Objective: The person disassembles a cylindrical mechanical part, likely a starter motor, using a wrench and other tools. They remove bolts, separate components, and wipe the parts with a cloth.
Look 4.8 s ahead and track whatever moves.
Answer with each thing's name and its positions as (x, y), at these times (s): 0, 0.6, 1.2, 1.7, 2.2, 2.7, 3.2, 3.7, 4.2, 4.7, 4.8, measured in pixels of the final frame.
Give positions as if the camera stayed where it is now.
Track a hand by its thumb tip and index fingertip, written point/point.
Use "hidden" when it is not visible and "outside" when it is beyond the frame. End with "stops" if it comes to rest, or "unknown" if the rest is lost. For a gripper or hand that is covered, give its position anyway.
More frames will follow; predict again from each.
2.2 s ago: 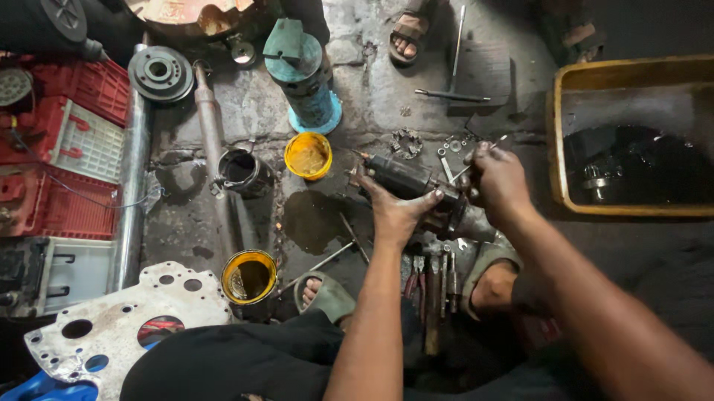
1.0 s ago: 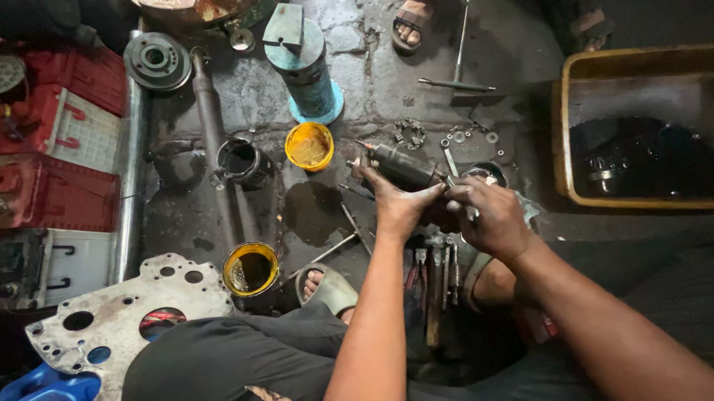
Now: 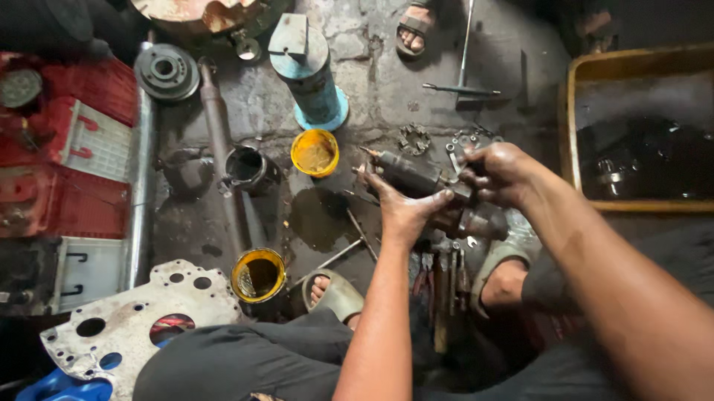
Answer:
starter motor: (426, 192) (416, 181) (416, 180) (420, 184) (415, 178) (414, 179) (411, 178) (415, 187) stops
small silver wrench: (469, 167) (465, 188) (473, 155) (474, 142) (458, 188) (444, 204) (443, 201) (489, 153) (464, 156) (457, 164) (456, 160)
left hand: (449, 189)/(367, 158) (442, 187)/(361, 159) (441, 184)/(359, 161) (441, 186)/(364, 155) (436, 183)/(362, 160) (437, 185)/(360, 156) (435, 186)/(369, 159) (439, 192)/(359, 161) (435, 187)/(352, 160) (437, 192)/(363, 158) (437, 189)/(358, 158)
right hand: (469, 148)/(464, 155) (458, 185)/(455, 182) (466, 146)/(460, 160) (477, 129)/(467, 141) (445, 192)/(445, 182) (443, 222)/(436, 203) (446, 212)/(436, 193) (494, 137)/(481, 153) (456, 154)/(454, 167) (455, 151)/(451, 157) (463, 150)/(455, 159)

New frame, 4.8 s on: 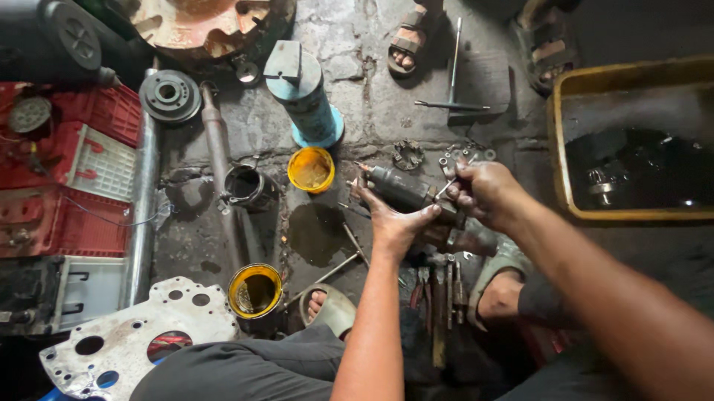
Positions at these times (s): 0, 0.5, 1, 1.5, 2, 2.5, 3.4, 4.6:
small silver wrench: (455, 178) (452, 190) (456, 186) (447, 209) (443, 184) (456, 184) (449, 214) (469, 173)
right hand: (461, 169)/(454, 177) (438, 195)/(444, 193) (461, 175)/(451, 182) (438, 213)/(436, 203) (441, 193)/(438, 190) (450, 185)/(449, 195) (439, 225)/(439, 208) (464, 170)/(456, 185)

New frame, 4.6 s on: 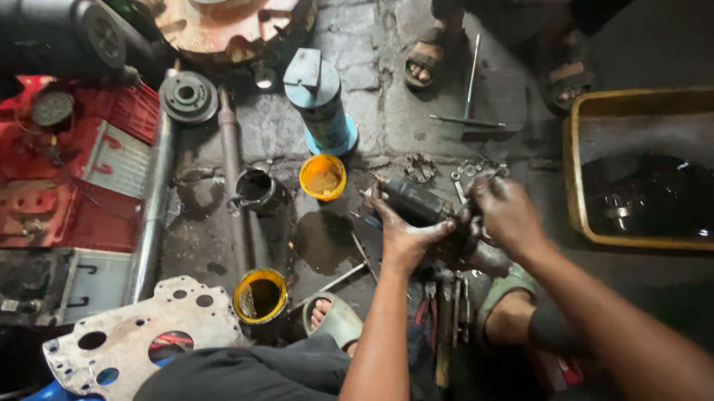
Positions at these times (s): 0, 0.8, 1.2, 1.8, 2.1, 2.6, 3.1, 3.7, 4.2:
small silver wrench: (484, 187) (466, 222) (486, 190) (457, 234) (473, 192) (472, 192) (484, 188) (458, 235) (484, 192)
right hand: (480, 184)/(471, 198) (455, 216)/(456, 212) (482, 183)/(474, 191) (453, 246)/(446, 225) (478, 185)/(467, 200) (471, 194)/(468, 194) (486, 181)/(478, 187) (459, 246)/(448, 227) (478, 192)/(473, 199)

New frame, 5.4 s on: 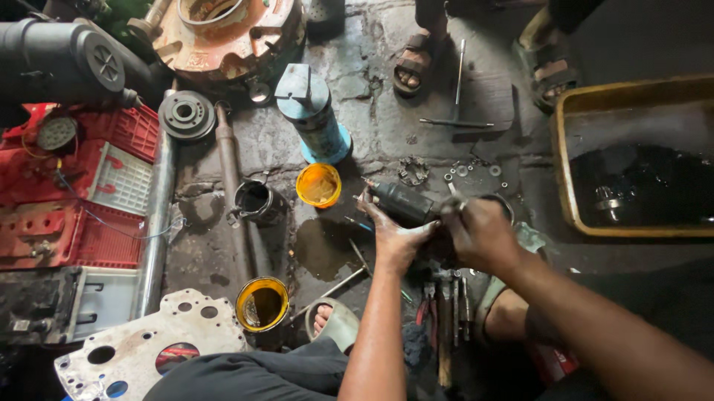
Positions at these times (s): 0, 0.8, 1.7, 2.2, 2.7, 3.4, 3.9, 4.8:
small silver wrench: (457, 208) (456, 202) (491, 173) hidden hidden (518, 100) (485, 234) (476, 219)
left hand: (440, 223)/(365, 185) (437, 220)/(360, 190) (446, 220)/(366, 182) (418, 219)/(362, 188) (418, 229)/(355, 205) (415, 210)/(395, 185) (417, 197)/(391, 179) (412, 198)/(382, 185)
right hand: (447, 206)/(445, 209) (447, 207)/(445, 208) (490, 162)/(480, 181) (505, 188)/(511, 191) (452, 182)/(466, 181) (483, 110)/(487, 116) (449, 233)/(451, 228) (440, 211)/(440, 213)

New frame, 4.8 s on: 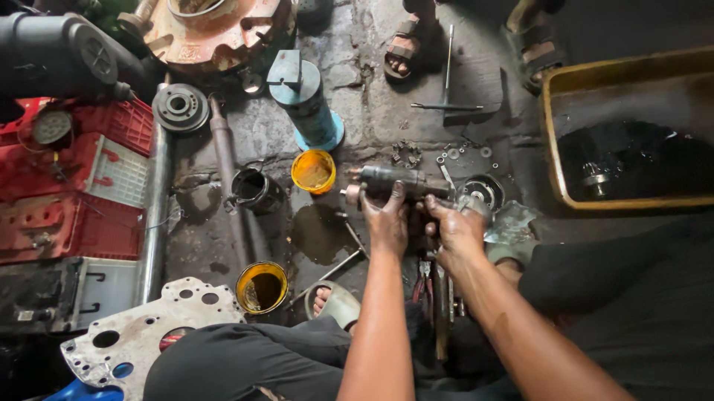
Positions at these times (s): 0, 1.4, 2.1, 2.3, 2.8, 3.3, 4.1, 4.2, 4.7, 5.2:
small silver wrench: (463, 205) (460, 192) (455, 194) (451, 199) hidden hidden hidden hidden (440, 160) (421, 151)
left hand: (399, 187)/(370, 176) (396, 186)/(366, 179) (381, 196)/(333, 173) (382, 202)/(386, 166) (380, 195)/(381, 187) (386, 196)/(386, 188) (386, 197)/(392, 185) (386, 200)/(391, 185) (390, 208)/(390, 187) (428, 215)/(394, 191)
right hand: (427, 198)/(428, 201) (428, 192)/(432, 196) (421, 196)/(427, 197) (419, 196)/(421, 198) (416, 197)/(416, 200) (424, 194)/(427, 194) (423, 207)/(426, 203) (427, 201)/(427, 203) (435, 129)/(429, 169) (397, 145)/(417, 167)

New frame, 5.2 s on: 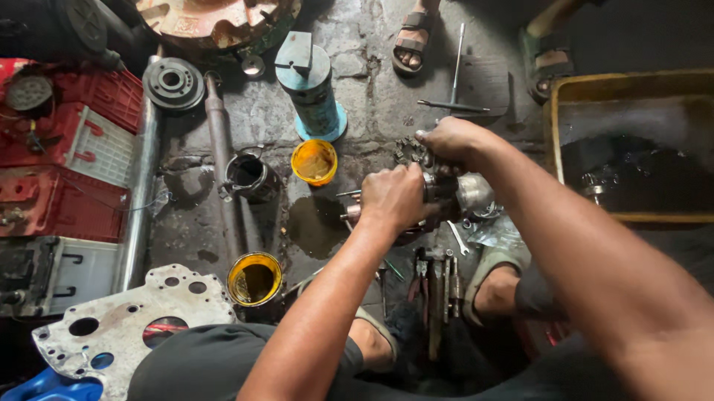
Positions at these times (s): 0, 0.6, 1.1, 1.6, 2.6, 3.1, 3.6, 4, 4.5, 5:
small silver wrench: (437, 143) (471, 151) (430, 136) (497, 174) (476, 202) (473, 200) (477, 201) (479, 199) (475, 201) (519, 200)
left hand: (443, 207)/(410, 181) (439, 203)/(412, 179) (444, 204)/(411, 180) (416, 203)/(406, 177) (406, 188)/(409, 173) (404, 189)/(407, 175) (407, 194)/(412, 173) stops
right hand: (413, 135)/(433, 159) (469, 119)/(461, 159) (409, 125)/(433, 152) (496, 159)/(480, 173) (440, 196)/(442, 200) (439, 197)/(441, 202) (441, 199)/(444, 206) (442, 198)/(445, 203) (440, 195)/(445, 204) (496, 196)/(487, 211)

